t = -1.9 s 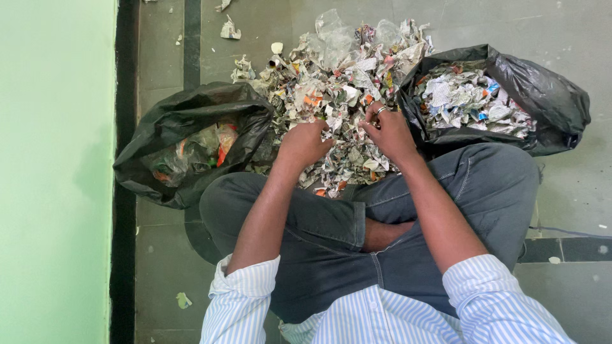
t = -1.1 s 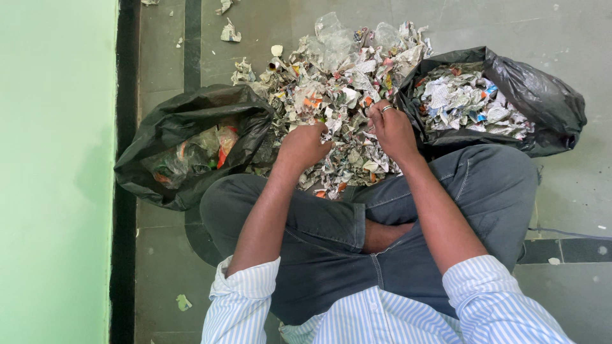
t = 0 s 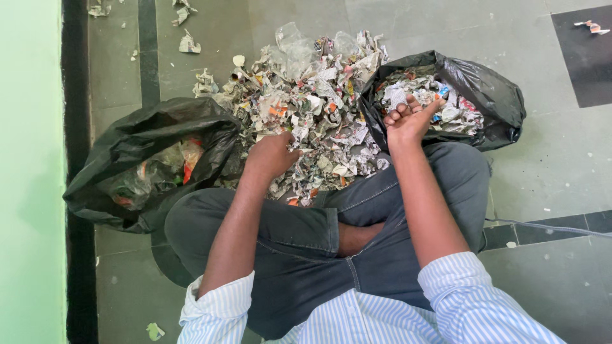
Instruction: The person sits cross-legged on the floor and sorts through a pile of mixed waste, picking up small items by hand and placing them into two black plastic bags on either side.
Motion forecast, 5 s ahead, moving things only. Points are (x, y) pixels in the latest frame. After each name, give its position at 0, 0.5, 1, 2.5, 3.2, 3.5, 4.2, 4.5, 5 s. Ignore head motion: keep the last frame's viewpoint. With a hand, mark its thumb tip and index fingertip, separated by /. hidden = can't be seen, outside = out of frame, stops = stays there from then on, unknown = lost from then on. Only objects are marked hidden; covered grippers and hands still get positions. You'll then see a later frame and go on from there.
right hand: (442, 103)/(409, 102) (326, 144)/(326, 136) (317, 142)/(322, 123) (330, 124)/(327, 125) (332, 128)/(326, 123) (333, 123)/(326, 121) (337, 122)/(328, 118) (330, 129)/(322, 121) (418, 86)/(403, 102)

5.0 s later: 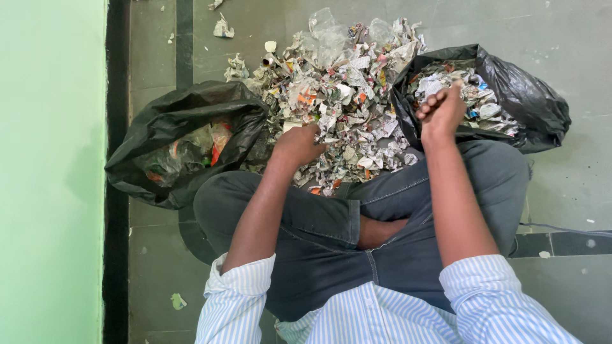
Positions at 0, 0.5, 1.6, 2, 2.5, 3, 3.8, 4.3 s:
left hand: (326, 149)/(315, 135) (324, 152)/(313, 137) (338, 189)/(332, 186) (323, 196)/(312, 198) (316, 196)/(313, 196) (327, 186)/(319, 192) (335, 177)/(327, 167) (347, 178)/(345, 174)
right hand: (461, 80)/(442, 96) (359, 129)/(357, 123) (364, 122)/(369, 117) (367, 123)/(371, 118) (370, 122)/(372, 118) (370, 124)/(372, 121) (363, 138)/(363, 135) (371, 170)/(382, 145)

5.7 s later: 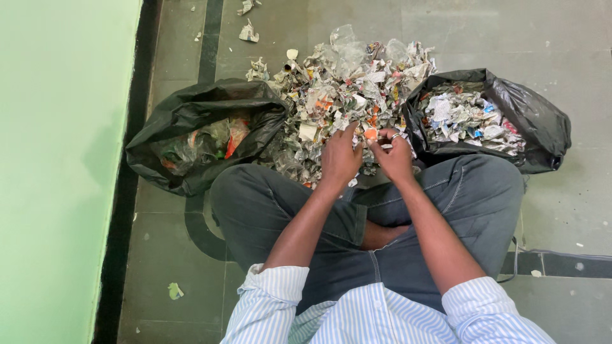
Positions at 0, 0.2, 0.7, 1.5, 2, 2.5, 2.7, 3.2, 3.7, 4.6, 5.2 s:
orange and white paper scrap: (371, 135) (367, 139) (371, 136) (369, 140) (372, 141) (371, 140) (375, 138) (391, 132) (375, 136) (373, 141) (383, 136)
left hand: (360, 146)/(356, 125) (361, 144)/(363, 131) (365, 143)/(359, 134) (366, 146)/(362, 139) (366, 148)/(363, 142) (356, 141)/(357, 140) (349, 135)/(349, 133) (348, 132)/(344, 131) (365, 143)/(366, 134) (369, 148)/(369, 138) (365, 143)/(362, 136)
right hand: (369, 142)/(372, 138) (369, 141)/(370, 139) (376, 138)/(381, 128) (372, 139)/(374, 136) (378, 137)/(380, 132) (377, 137)/(379, 133) (381, 135)/(384, 132) (396, 129)/(400, 127) (381, 133)/(385, 129) (382, 134)/(384, 128) (390, 132)/(391, 129)

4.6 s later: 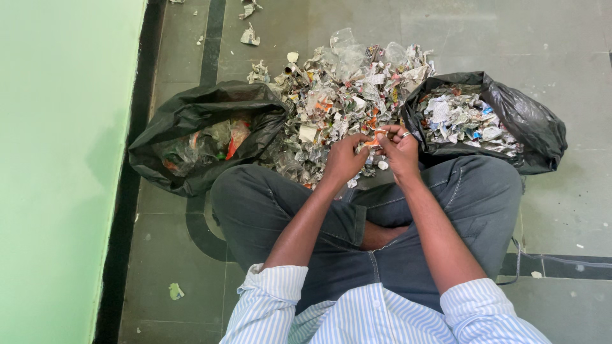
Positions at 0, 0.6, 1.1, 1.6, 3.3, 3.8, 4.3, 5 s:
orange and white paper scrap: (372, 142) (381, 137) (373, 140) (372, 140) (428, 108) stops
crumpled orange printed scrap: hidden (374, 124) (374, 124) (374, 124) (374, 124) (375, 131) (386, 129) (403, 154)
right hand: (381, 135)/(382, 129) (388, 133)/(389, 130) (384, 133)/(384, 131) (381, 135)/(382, 131) (376, 137)/(376, 122) (370, 138)/(375, 129) (374, 133)/(380, 126) (367, 159)/(367, 155)

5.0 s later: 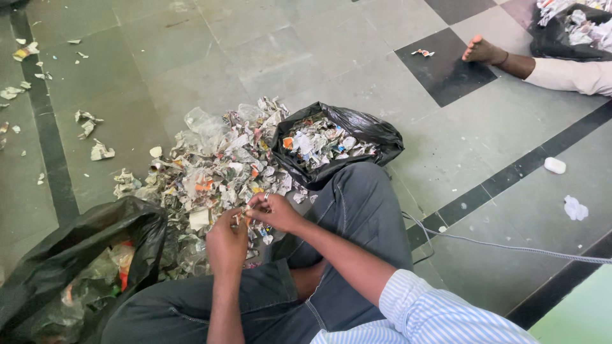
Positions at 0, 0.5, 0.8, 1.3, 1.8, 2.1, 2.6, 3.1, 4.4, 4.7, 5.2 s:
crumpled orange printed scrap: (248, 213) (249, 216) (243, 213) (249, 213) (248, 214) (260, 189) hidden hidden hidden hidden hidden
small white newspaper scrap: hidden hidden hidden hidden hidden hidden hidden (236, 154) (244, 206) stops
left hand: (246, 220)/(239, 209) (246, 222)/(241, 208) (241, 219)/(238, 212) (244, 221)/(242, 209) (242, 215)/(242, 210) (249, 215)/(245, 213) (265, 234)/(255, 224) (269, 249)/(250, 238) (241, 216)/(236, 216) stops
right hand: (250, 214)/(250, 208) (254, 211)/(250, 202) (254, 210)/(248, 207) (255, 213)/(251, 207) (255, 214)/(249, 208) (268, 180)/(271, 184) (307, 136)/(315, 136) (238, 158)/(233, 145) (249, 211)/(244, 202) (247, 211)/(241, 208) (249, 209)/(245, 204)

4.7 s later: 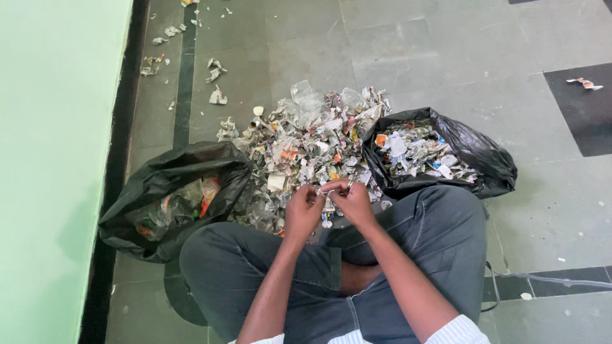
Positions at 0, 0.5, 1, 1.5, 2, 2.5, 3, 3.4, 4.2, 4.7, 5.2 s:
small white newspaper scrap: (325, 192) (330, 192) (414, 155) hidden hidden hidden hidden hidden hidden hidden hidden
dark printed paper scrap: hidden hidden hidden (332, 215) (333, 197) (327, 191) (342, 183) (347, 178) (427, 144) hidden hidden
left hand: (323, 195)/(319, 193) (326, 193)/(322, 192) (330, 204)/(327, 197) (337, 228)/(325, 215) (330, 206)/(324, 194) (325, 197)/(322, 186) (341, 210)/(335, 194) (337, 206)/(334, 194) (341, 216)/(335, 202) (327, 230)/(320, 221) (329, 213)/(325, 208)
right hand: (330, 194)/(325, 190) (332, 192)/(329, 187) (411, 157)/(407, 148) (340, 218)/(334, 203) (331, 197)/(332, 193) (331, 189)/(331, 182) (349, 176)/(344, 174) (350, 174)/(348, 171) (423, 148)/(436, 137) (345, 208)/(354, 194) (335, 207)/(332, 199)

